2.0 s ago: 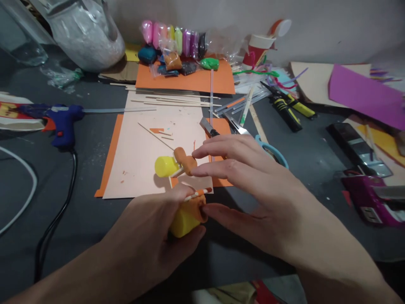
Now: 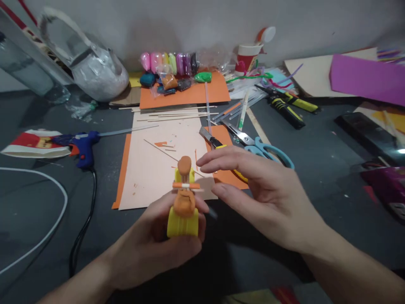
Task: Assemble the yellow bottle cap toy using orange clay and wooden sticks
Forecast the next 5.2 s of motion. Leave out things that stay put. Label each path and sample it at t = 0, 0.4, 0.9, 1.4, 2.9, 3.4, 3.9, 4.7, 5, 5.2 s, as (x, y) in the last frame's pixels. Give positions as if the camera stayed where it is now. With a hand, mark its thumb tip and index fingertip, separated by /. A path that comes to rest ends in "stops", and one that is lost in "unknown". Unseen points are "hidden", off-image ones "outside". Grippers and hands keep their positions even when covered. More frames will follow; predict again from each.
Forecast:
yellow bottle cap and orange clay toy: (184, 198) (182, 215) (191, 188) (181, 198) (196, 224) (196, 225) (196, 245) (186, 250) stops
left hand: (206, 239)/(205, 214) (199, 301)/(192, 250) (190, 242)/(186, 183) (186, 209)/(175, 188) (210, 232)/(202, 203) (209, 235)/(204, 205) (182, 231)/(190, 198) (174, 195)/(191, 197) (176, 195)/(186, 201) (174, 196)/(184, 205)
right hand: (211, 182)/(204, 173) (200, 185)/(190, 158) (208, 174)/(205, 167) (208, 188)/(195, 158) (214, 215)/(204, 219) (212, 218)/(209, 224) (209, 203)/(201, 206) (198, 225)/(193, 236) (202, 217)/(190, 228) (198, 228)/(191, 237)

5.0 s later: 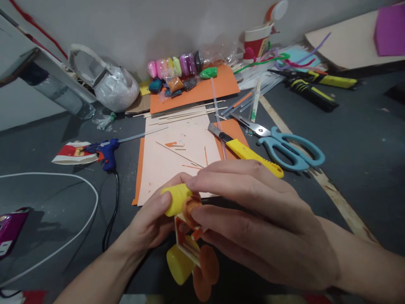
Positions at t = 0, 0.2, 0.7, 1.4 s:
left hand: (178, 188)/(192, 196) (177, 189)/(191, 200) (172, 187)/(195, 196) (184, 192)/(205, 205)
right hand: (204, 209)/(190, 218) (200, 219)/(192, 226) (215, 215)/(203, 194) (205, 212)/(194, 208)

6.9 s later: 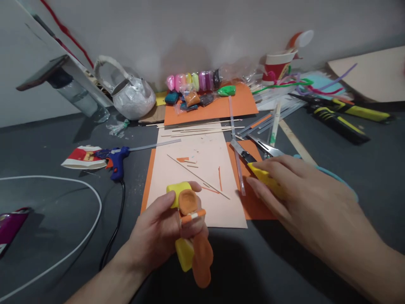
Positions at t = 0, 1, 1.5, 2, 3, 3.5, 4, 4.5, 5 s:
yellow bottle cap and orange clay toy: (190, 226) (212, 271) (199, 228) (192, 200) (219, 185) (217, 187) (216, 193) (215, 195) (214, 196)
yellow utility knife: (263, 175) (244, 159) stops
left hand: (175, 188)/(201, 190) (211, 223)/(223, 250) (183, 194)/(203, 192) (165, 187)/(183, 176) (211, 188)/(206, 174) (210, 186)/(206, 175) (201, 186)/(200, 181) (203, 187)/(200, 181) (203, 193)/(200, 189)
right hand: (253, 180)/(255, 181) (226, 229)/(221, 248) (223, 219)/(222, 215) (211, 218)/(212, 203) (240, 190)/(234, 172) (238, 193)/(230, 175) (237, 196)/(230, 179) stops

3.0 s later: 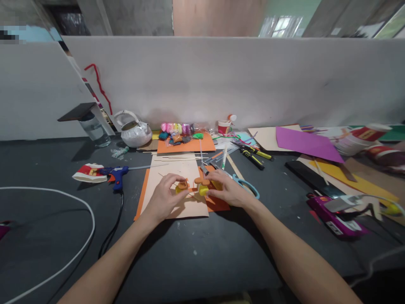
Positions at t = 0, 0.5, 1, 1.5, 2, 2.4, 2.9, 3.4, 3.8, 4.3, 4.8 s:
left hand: (188, 187)/(185, 181) (188, 187)/(185, 182) (183, 186)/(182, 185) (183, 187)/(182, 186) (183, 192)/(181, 192) (184, 193)/(182, 191) (184, 192)/(182, 189) (180, 190)/(179, 176) (182, 189)/(181, 182) (180, 191)/(179, 183) (181, 188)/(179, 181)

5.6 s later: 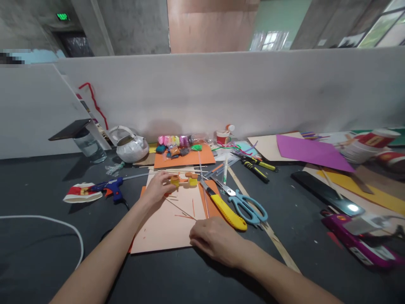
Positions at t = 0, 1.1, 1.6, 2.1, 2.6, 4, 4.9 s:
yellow bottle cap and orange clay toy: (184, 179) (206, 179) (224, 191) (217, 197) (215, 199) stops
left hand: (177, 180)/(176, 175) (196, 190)/(193, 187) (207, 206)/(206, 189) (204, 204)/(201, 205) (202, 207)/(198, 208) (202, 208)/(197, 212) (194, 204)/(195, 199)
right hand: (191, 249)/(191, 239) (207, 199)/(201, 188) (216, 204)/(207, 203) (206, 219)/(203, 204) (204, 218)/(202, 207) (202, 219)/(200, 211) (208, 217)/(200, 211)

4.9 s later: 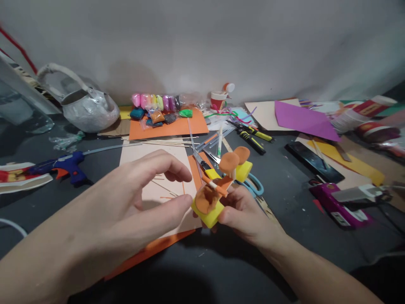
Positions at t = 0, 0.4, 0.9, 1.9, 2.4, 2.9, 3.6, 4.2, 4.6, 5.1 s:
yellow bottle cap and orange clay toy: (219, 187) (223, 194) (225, 195) (208, 184) (209, 186) (211, 182) (210, 175) (207, 174) stops
left hand: (193, 200)/(193, 189) (210, 197)/(214, 194) (231, 242)/(246, 204) (208, 202)/(209, 190) (207, 202)/(210, 193) (210, 200)/(208, 184) (206, 198)/(209, 186) (207, 199)/(208, 184) (208, 204)/(210, 186) (205, 193)/(204, 179)
right hand: (217, 218)/(199, 202) (234, 227)/(200, 205) (241, 223)/(202, 212) (222, 200)/(223, 193) (222, 200)/(223, 197) (234, 195)/(236, 186) (225, 189)/(227, 193) (227, 189)/(226, 192) (228, 186)/(227, 191) (231, 187)/(223, 183)

